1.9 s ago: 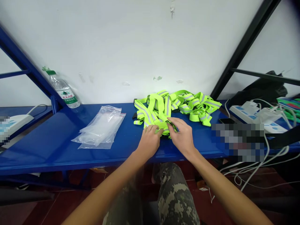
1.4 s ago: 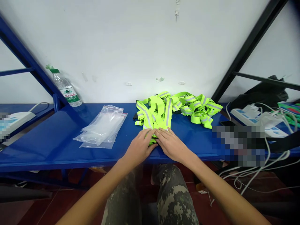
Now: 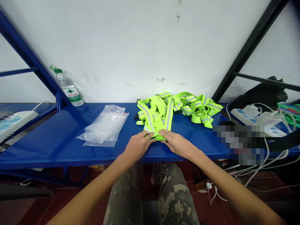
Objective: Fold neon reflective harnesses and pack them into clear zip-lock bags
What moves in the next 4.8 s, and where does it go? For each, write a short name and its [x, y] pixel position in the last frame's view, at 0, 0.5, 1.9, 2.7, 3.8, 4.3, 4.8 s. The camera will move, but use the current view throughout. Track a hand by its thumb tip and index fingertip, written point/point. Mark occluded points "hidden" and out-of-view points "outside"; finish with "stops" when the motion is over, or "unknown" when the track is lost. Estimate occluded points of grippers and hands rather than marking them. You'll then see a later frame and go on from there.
neon reflective harness: [157, 123] [158, 123] [157, 123] [157, 127] [159, 127] [160, 129] [162, 133]
left hand: [154, 140]/[154, 134] [153, 140]/[158, 133] [150, 128]/[152, 127] [153, 132]/[153, 139] [158, 129]/[154, 136] [159, 127]/[156, 126] [157, 128]/[156, 129]
right hand: [162, 142]/[156, 134] [163, 139]/[156, 134] [164, 135]/[163, 120] [167, 142]/[161, 135] [168, 133]/[167, 126] [169, 129]/[167, 125] [168, 146]/[164, 133]

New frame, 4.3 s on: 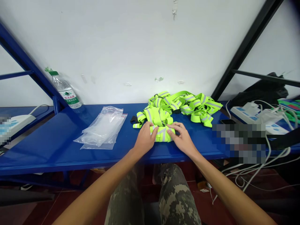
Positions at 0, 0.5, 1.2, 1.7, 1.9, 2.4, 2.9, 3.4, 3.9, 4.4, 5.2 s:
neon reflective harness: [159, 129] [161, 134] [162, 134] [163, 130] [162, 130] [162, 134] [163, 135] [162, 133] [161, 134] [162, 136] [157, 129]
neon reflective harness: [144, 117] [144, 117] [144, 117] [144, 117] [144, 117] [144, 117] [144, 117] [144, 117] [144, 117] [144, 117] [174, 114]
left hand: [158, 127]/[155, 127] [156, 129]/[155, 130] [165, 143]/[158, 134] [163, 134]/[161, 128] [163, 129]/[159, 131] [162, 130]/[155, 129] [160, 142]/[157, 133] [159, 127]/[154, 123] [166, 133]/[159, 127] [169, 139]/[161, 129] [157, 128]/[151, 115]
right hand: [168, 130]/[166, 126] [167, 146]/[163, 133] [169, 137]/[165, 133] [171, 134]/[167, 127] [172, 131]/[168, 124] [172, 137]/[167, 129] [170, 140]/[167, 133] [169, 130]/[164, 127] [161, 144]/[158, 128] [165, 143]/[157, 132] [164, 117]/[163, 115]

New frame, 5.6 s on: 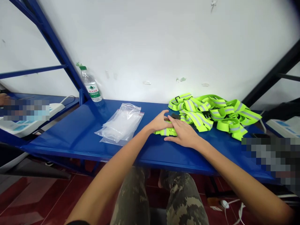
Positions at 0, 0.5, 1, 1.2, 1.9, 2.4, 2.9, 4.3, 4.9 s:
neon reflective harness: [166, 131] [163, 126] [163, 126] [163, 127] [173, 123] [174, 122] [179, 118] [187, 127] [189, 128]
clear zip-lock bag: [124, 121] [124, 121] [118, 122] [117, 116] [143, 114] [148, 110] [153, 109] [157, 106] [161, 108]
left hand: [174, 126]/[169, 112] [151, 111]/[148, 106] [141, 110]/[139, 99] [139, 106]/[140, 98] [160, 121]/[159, 113] [164, 111]/[160, 108] [166, 113]/[166, 113] [168, 111]/[169, 111] [175, 119]/[179, 120]
right hand: [165, 139]/[167, 117] [162, 133]/[162, 120] [163, 133]/[163, 120] [164, 133]/[163, 119] [174, 130]/[174, 118] [174, 127]/[175, 116] [184, 123]/[183, 111] [182, 124]/[181, 122] [184, 122]/[183, 114]

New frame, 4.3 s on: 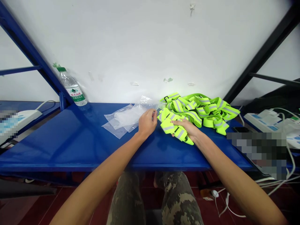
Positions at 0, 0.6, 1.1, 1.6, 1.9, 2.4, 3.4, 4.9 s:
neon reflective harness: [175, 128] [177, 128] [178, 129] [177, 129] [178, 129] [178, 129] [176, 127] [166, 118]
clear zip-lock bag: [145, 108] [149, 110] [152, 115] [150, 114] [153, 114] [158, 114] [162, 112] [163, 115]
left hand: [156, 113]/[157, 112] [164, 120]/[167, 121] [170, 126]/[167, 123] [163, 122]/[164, 125] [170, 121]/[168, 123] [170, 122]/[169, 120] [187, 141]/[176, 122] [166, 121]/[168, 113]
right hand: [170, 124]/[169, 123] [172, 122]/[171, 114] [170, 124]/[169, 116] [169, 125]/[168, 115] [170, 127]/[170, 116] [171, 119]/[175, 119] [174, 116]/[175, 117] [170, 120]/[171, 123]

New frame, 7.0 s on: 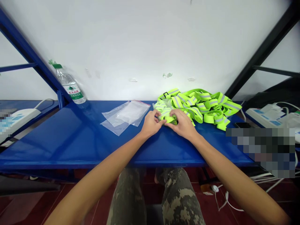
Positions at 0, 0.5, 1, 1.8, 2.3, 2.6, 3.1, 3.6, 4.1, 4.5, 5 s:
left hand: [165, 121]/[161, 117] [163, 116]/[163, 118] [163, 119]/[163, 120] [170, 120]/[167, 116] [165, 115]/[166, 112] [169, 121]/[166, 114] [159, 117]/[163, 114] [164, 125]/[160, 113] [158, 119]/[159, 119] [159, 121]/[162, 120] [163, 121]/[163, 119]
right hand: [166, 123]/[169, 117] [167, 119]/[171, 116] [166, 119]/[169, 116] [174, 121]/[168, 117] [174, 117]/[170, 117] [174, 118]/[172, 117] [173, 118]/[171, 118] [170, 121]/[167, 114] [168, 118]/[166, 115] [170, 118]/[167, 114] [167, 120]/[170, 118]

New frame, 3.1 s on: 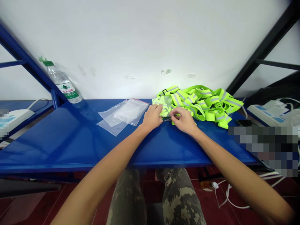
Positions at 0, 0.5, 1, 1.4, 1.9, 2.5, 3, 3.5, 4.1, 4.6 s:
neon reflective harness: [163, 108] [164, 110] [163, 108] [163, 108] [164, 108] [162, 107] [162, 108] [164, 107] [162, 109] [159, 116]
clear zip-lock bag: [163, 109] [164, 110] [163, 109] [163, 108] [164, 108] [162, 108] [162, 109] [164, 109] [162, 109] [159, 118]
left hand: [158, 116]/[162, 113] [163, 124]/[158, 112] [157, 117]/[157, 118] [158, 119]/[161, 118] [162, 119]/[162, 118] [160, 119]/[163, 119] [159, 119]/[163, 118] [158, 117]/[160, 109] [155, 108]/[157, 103] [164, 101]/[159, 97]
right hand: [172, 117]/[170, 117] [169, 120]/[166, 112] [167, 117]/[165, 114] [169, 116]/[167, 113] [166, 119]/[169, 116] [172, 114]/[168, 113] [175, 113]/[170, 113] [177, 114]/[172, 113] [165, 121]/[164, 119] [173, 107]/[172, 107]

